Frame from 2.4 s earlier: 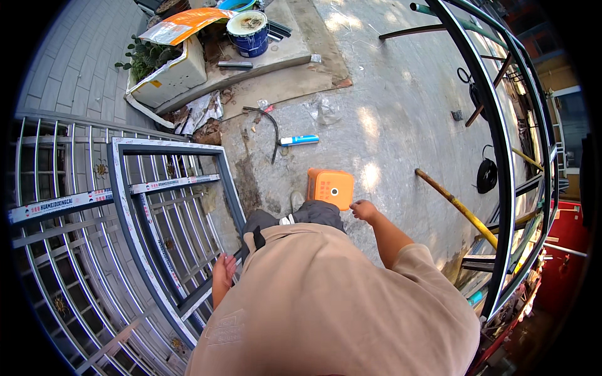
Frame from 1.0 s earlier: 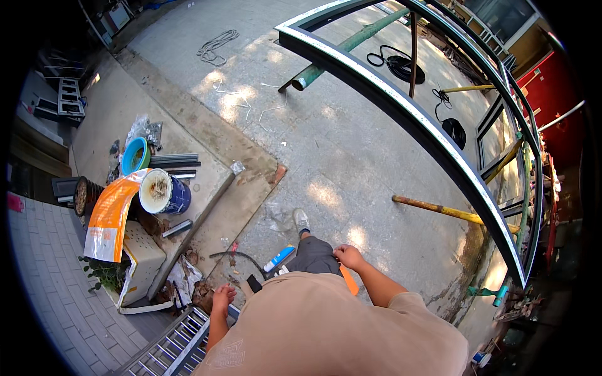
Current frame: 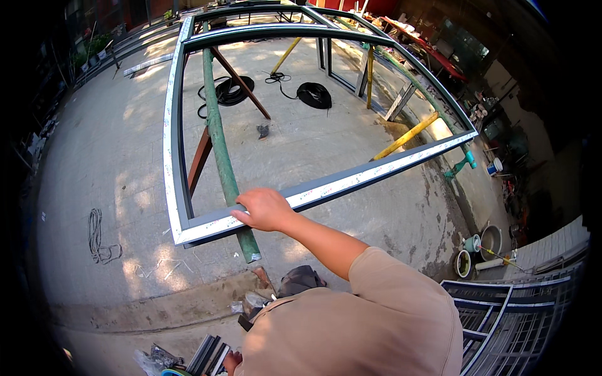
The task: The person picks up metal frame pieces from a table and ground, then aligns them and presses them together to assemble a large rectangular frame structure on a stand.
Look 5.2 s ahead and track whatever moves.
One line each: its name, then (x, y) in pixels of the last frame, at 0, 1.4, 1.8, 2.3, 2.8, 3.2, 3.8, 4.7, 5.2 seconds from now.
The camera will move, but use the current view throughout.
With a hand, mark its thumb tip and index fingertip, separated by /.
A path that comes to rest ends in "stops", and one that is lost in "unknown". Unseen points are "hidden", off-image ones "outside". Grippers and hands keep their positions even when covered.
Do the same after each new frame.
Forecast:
left hand: (227, 346)/(229, 344) (162, 297)/(166, 295) (162, 334)/(161, 332) (132, 267)/(136, 268) (130, 269)/(132, 271) (93, 199)/(96, 201) (111, 193)/(114, 195) (111, 154)/(111, 156) (133, 96)/(134, 99)
right hand: (236, 213)/(244, 205) (188, 194)/(207, 174) (185, 184)/(209, 161) (183, 134)/(202, 117) (187, 87)/(202, 76) (194, 87)/(207, 79) (191, 77)/(203, 65) (192, 42)/(203, 31) (191, 45)/(201, 33)

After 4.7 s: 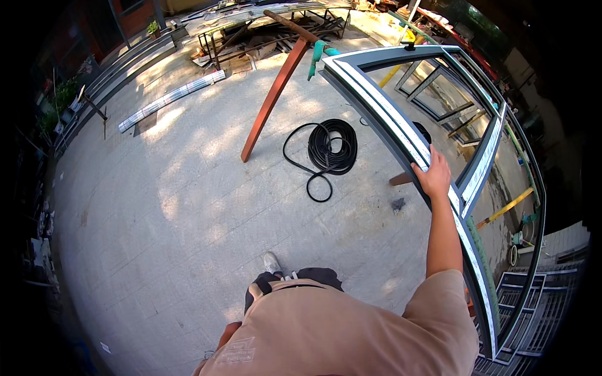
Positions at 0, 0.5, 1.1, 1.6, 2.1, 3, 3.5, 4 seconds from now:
left hand: (244, 324)/(243, 325) (216, 220)/(218, 222) (236, 179)/(238, 180) (352, 67)/(358, 65) (376, 96)/(373, 95) (374, 89)/(369, 90) stops
right hand: (416, 167)/(434, 146) (419, 177)/(436, 156) (409, 176)/(431, 156) (432, 161)/(434, 172) (433, 164)/(434, 175) (432, 157)/(433, 168) stops

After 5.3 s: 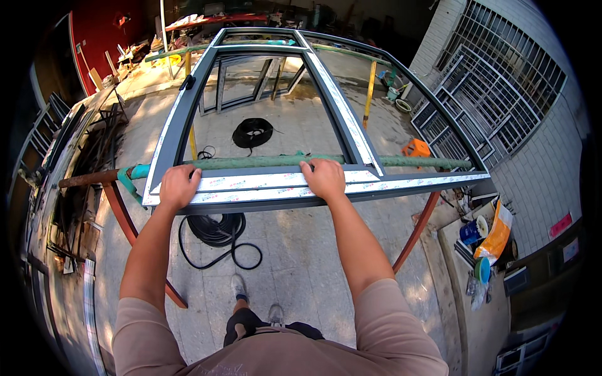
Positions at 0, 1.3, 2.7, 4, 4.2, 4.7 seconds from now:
large grey aluminium window frame with white tape: (325, 99) (300, 97) (276, 93) (286, 90) (292, 90) (310, 93)

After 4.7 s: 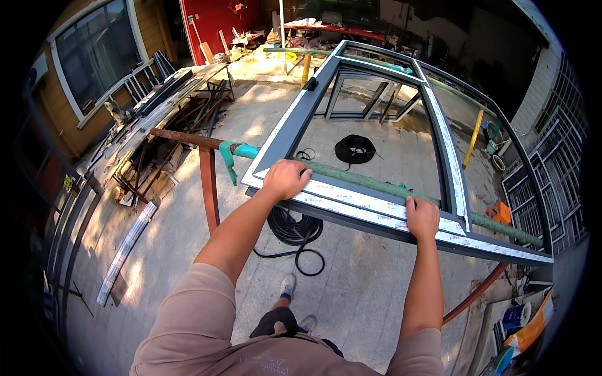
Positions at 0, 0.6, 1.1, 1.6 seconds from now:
large grey aluminium window frame with white tape: (428, 132) (431, 131) (438, 138) (438, 140)

